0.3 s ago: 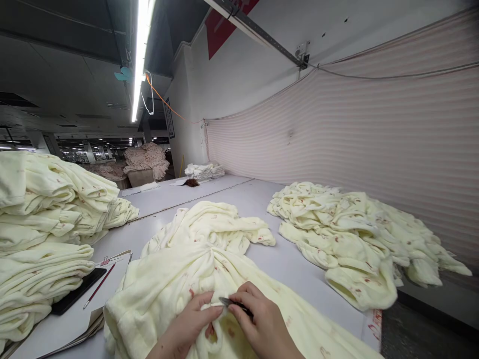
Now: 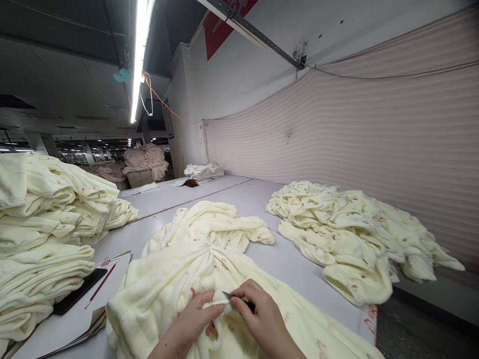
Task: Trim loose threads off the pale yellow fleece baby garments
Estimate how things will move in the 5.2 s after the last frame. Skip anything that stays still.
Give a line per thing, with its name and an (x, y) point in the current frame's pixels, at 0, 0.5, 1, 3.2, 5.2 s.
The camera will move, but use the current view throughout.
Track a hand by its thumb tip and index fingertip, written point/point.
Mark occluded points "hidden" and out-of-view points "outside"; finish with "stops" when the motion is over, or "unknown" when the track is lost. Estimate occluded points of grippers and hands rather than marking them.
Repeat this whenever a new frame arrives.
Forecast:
black thread snips: (237, 300) (273, 314) (267, 333) (233, 318) hidden
pale yellow fleece garment: (211, 297) (223, 304) (223, 316) (213, 297) (223, 310)
left hand: (228, 305)/(229, 300) (255, 342)/(249, 313) (145, 262)/(148, 260) unknown
right hand: (235, 297)/(229, 301) (272, 322)/(270, 319) (264, 335)/(265, 342) (232, 319)/(227, 316) (265, 343)/(261, 353)

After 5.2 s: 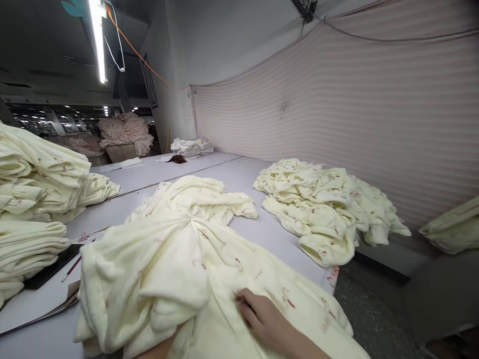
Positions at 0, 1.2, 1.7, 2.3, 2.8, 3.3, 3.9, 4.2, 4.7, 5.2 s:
black thread snips: hidden (210, 354) (226, 348) (219, 315) (211, 334) outside (240, 303) (240, 311) (227, 308) (220, 326)
pale yellow fleece garment: (202, 279) (197, 286) (208, 279) (208, 275) (207, 278) (209, 290) (212, 289) (212, 286) (210, 286) (209, 289)
right hand: (240, 305)/(236, 313) outside (223, 358)/(214, 347) (219, 319)/(215, 316) (209, 338)/(207, 341) outside (236, 304)/(233, 307) (251, 315)/(243, 313) (238, 314)/(227, 311) (217, 334)/(212, 331)

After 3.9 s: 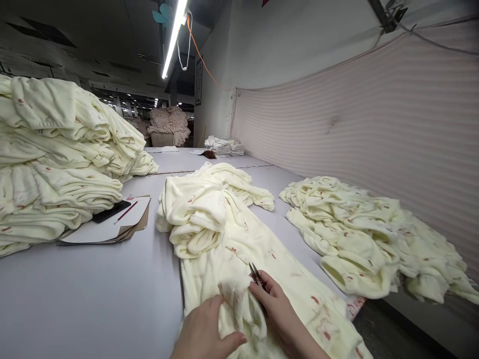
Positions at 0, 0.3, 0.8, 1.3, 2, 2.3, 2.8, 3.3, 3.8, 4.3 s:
black thread snips: (257, 278) (255, 287) (243, 281) (237, 290) (271, 334) (281, 286) (258, 307) (262, 286) (248, 305) (244, 309)
left hand: (233, 336)/(227, 308) (213, 321)/(221, 317) (218, 297)/(222, 299) unknown
right hand: (254, 277)/(249, 280) (264, 294)/(257, 289) (252, 289)/(242, 283) (233, 294)/(229, 291) (274, 345)/(269, 344) (271, 279)/(269, 293) (269, 312)/(251, 282) (255, 286)/(255, 297) (246, 310)/(239, 298) (242, 316)/(236, 301)

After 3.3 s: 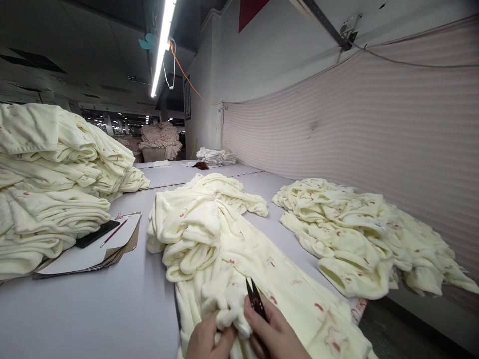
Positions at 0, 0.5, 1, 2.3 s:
black thread snips: (256, 300) (244, 324) (240, 329) (253, 309)
left hand: (229, 318)/(231, 317) (218, 322)/(220, 307) (220, 324)/(222, 311) (208, 302)/(214, 306)
right hand: (248, 301)/(250, 313) (241, 329)/(233, 317) (238, 338)/(230, 321) (250, 314)/(246, 305)

